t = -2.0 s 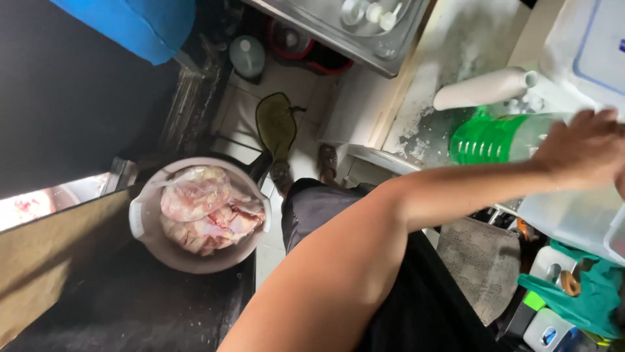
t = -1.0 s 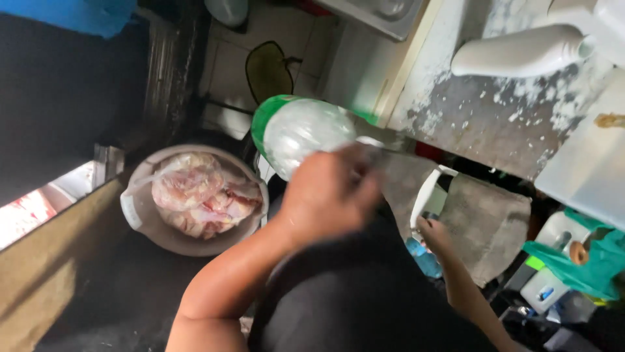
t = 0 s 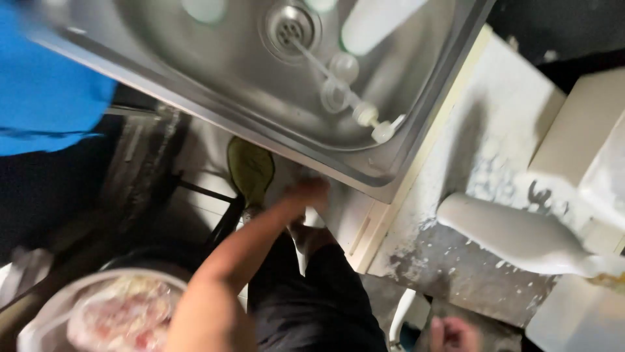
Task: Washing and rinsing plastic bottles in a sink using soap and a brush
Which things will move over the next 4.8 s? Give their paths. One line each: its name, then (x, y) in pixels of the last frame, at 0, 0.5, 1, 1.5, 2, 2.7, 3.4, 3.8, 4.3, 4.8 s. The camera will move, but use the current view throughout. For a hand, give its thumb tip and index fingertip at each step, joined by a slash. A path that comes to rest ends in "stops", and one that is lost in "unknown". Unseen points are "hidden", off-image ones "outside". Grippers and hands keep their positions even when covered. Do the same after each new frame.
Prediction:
large clear jug of green soap: (298, 170) (337, 193) (337, 193) hidden hidden hidden hidden hidden hidden hidden
white soap dispenser bottle: (513, 235) (520, 236) (567, 211) (293, 9) outside outside hidden (590, 203) (595, 207) (595, 207)
soap pump with tube: (361, 112) (358, 117) hidden hidden outside outside (362, 89) outside stops
left hand: (328, 214)/(324, 214) (369, 132)/(379, 125) unknown
right hand: (431, 322)/(448, 327) (475, 233)/(541, 213) (496, 217)/(607, 175) (258, 77)/outside (236, 39)/outside (263, 18)/outside (424, 319)/(457, 171) (518, 178)/(603, 180) (439, 207)/(502, 231) (373, 13)/outside

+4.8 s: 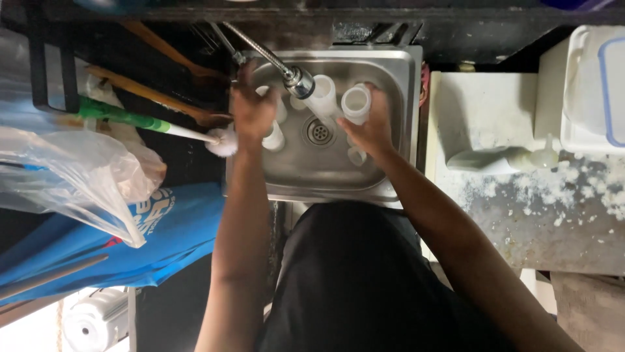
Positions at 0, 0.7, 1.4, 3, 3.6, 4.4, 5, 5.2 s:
flexible chrome faucet: (300, 83) (303, 71) (308, 81) (283, 99) stops
translucent white squeeze bottle: (356, 104) (350, 110) (346, 109) (357, 114) (368, 114) (357, 138) (345, 154) (337, 156)
green-handled bottle brush: (161, 125) (161, 125) (161, 125) (161, 125) (161, 125) (197, 163) (232, 217) (230, 246)
left hand: (273, 88)/(254, 64) (315, 68)/(307, 60) (314, 78)/(309, 68) (246, 75)/(243, 64) (275, 142)/(275, 127) (169, 157)/(174, 130) (206, 223)/(215, 217) (191, 290)/(203, 246)
right hand: (341, 122)/(363, 92) (334, 121)/(351, 97) (332, 120)/(348, 95) (341, 124)/(360, 101) (349, 125)/(372, 106) (342, 158)/(358, 127) (332, 170)/(346, 139) (326, 171)/(335, 144)

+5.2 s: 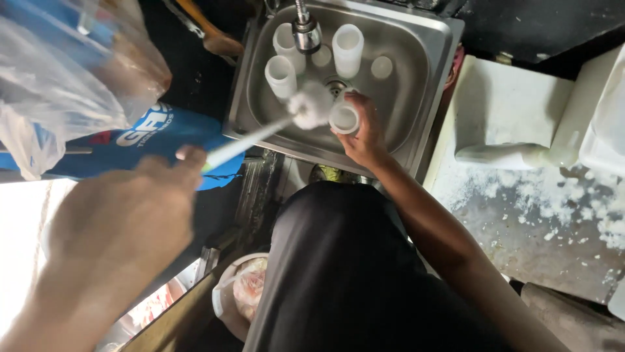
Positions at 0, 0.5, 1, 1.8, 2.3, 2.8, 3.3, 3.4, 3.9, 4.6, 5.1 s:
translucent white squeeze bottle: (345, 115) (327, 106) (354, 106) (317, 120) (318, 126) (367, 104) (371, 78) (380, 80) (372, 84) stops
green-handled bottle brush: (215, 158) (259, 141) (254, 145) (291, 129) (291, 148) (333, 135) (335, 119) (336, 115) (325, 108) (342, 129) (324, 117)
left hand: (166, 195)/(188, 158) (236, 167)/(238, 154) (249, 152)/(248, 157) (77, 235)/(94, 227) (275, 175)/(261, 149) (324, 153)/(323, 139) (323, 133)/(327, 127) (324, 134)/(329, 127) (325, 121)/(323, 123) (333, 146)/(329, 134) (318, 117)/(321, 116)
right hand: (331, 126)/(346, 97) (313, 122)/(321, 93) (324, 128)/(312, 107) (315, 131)/(309, 108) (310, 139)/(300, 118) (363, 97)/(370, 107) (364, 68)/(376, 86) (364, 66)/(377, 83) (359, 71)/(375, 85) (360, 82)/(366, 89) (356, 79)/(372, 85)

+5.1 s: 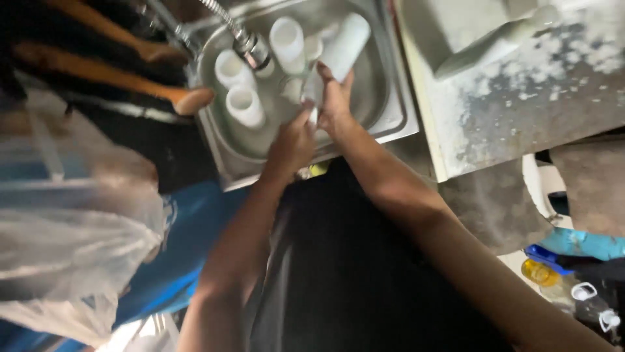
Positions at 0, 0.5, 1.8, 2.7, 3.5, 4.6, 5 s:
translucent white squeeze bottle: (338, 61) (329, 66) (337, 74) (340, 62) (342, 52) (330, 51) (327, 65)
green-handled bottle brush: (312, 115) (295, 130) (326, 119) (321, 149) (323, 147) (320, 120) (320, 121)
left hand: (307, 118)/(307, 116) (292, 143)/(290, 142) (325, 127)/(328, 150) (322, 146)/(328, 159) (318, 147)/(322, 167) (322, 134)/(324, 140) (321, 130)/(328, 140)
right hand: (319, 64)/(333, 61) (346, 66)/(327, 80) (328, 69)/(320, 83) (328, 65)/(324, 73) (327, 63)/(325, 75) (345, 55)/(329, 81) (326, 65)/(315, 83)

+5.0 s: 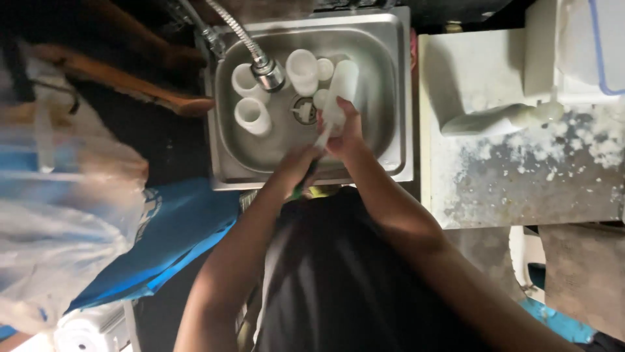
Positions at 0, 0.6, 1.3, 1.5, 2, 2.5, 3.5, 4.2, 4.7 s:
translucent white squeeze bottle: (340, 95) (343, 83) (347, 91) (354, 87) (349, 92) (344, 91) (340, 96) (357, 94) (353, 81)
green-handled bottle brush: (318, 149) (313, 153) (323, 156) (292, 154) (281, 163) (326, 142) (309, 136) (322, 141) (304, 135)
left hand: (318, 157)/(322, 168) (312, 164)/(314, 174) (319, 159)/(322, 171) (285, 180)/(288, 159) (277, 178)/(277, 176) (322, 154)/(321, 154) (313, 155)/(311, 144) (319, 131)/(316, 139) (310, 136)/(309, 142)
right hand: (339, 95)/(325, 108) (345, 91)/(325, 103) (331, 96)/(328, 112) (341, 93)/(341, 105) (327, 91)/(326, 102) (333, 93)/(327, 106) (339, 97)/(361, 110) (341, 80)/(344, 80) (338, 72)/(346, 69)

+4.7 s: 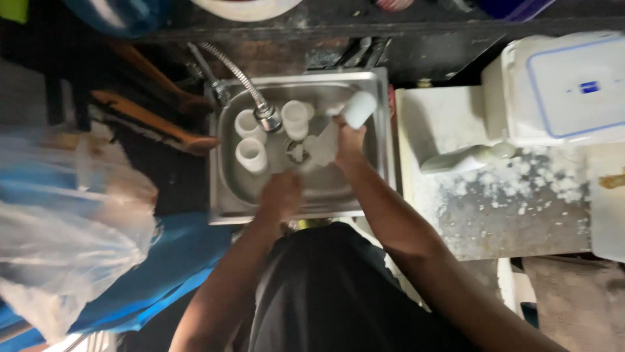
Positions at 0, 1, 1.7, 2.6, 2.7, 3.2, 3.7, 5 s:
translucent white squeeze bottle: (342, 125) (334, 122) (334, 135) (338, 151) (338, 144) (331, 143) (335, 139) hidden
translucent white squeeze bottle: (295, 119) (295, 119) (295, 119) (295, 119) (295, 119) (295, 119) (295, 117) (334, 136)
green-handled bottle brush: (299, 171) (297, 160) (295, 173) (301, 195) (279, 203) (245, 219) (238, 226) (298, 168)
left hand: (304, 171)/(303, 177) (297, 173)/(296, 181) (298, 190)/(295, 195) (295, 213)/(293, 206) (270, 224)/(269, 218) (233, 243)/(233, 238) (228, 253)/(227, 252) (310, 187)/(306, 182)
right hand: (329, 117)/(336, 115) (350, 114)/(339, 125) (325, 129)/(323, 133) (326, 139)/(339, 149) (329, 135)/(347, 145) (331, 135)/(352, 150) (304, 109)/(295, 121) (320, 129)/(343, 135)

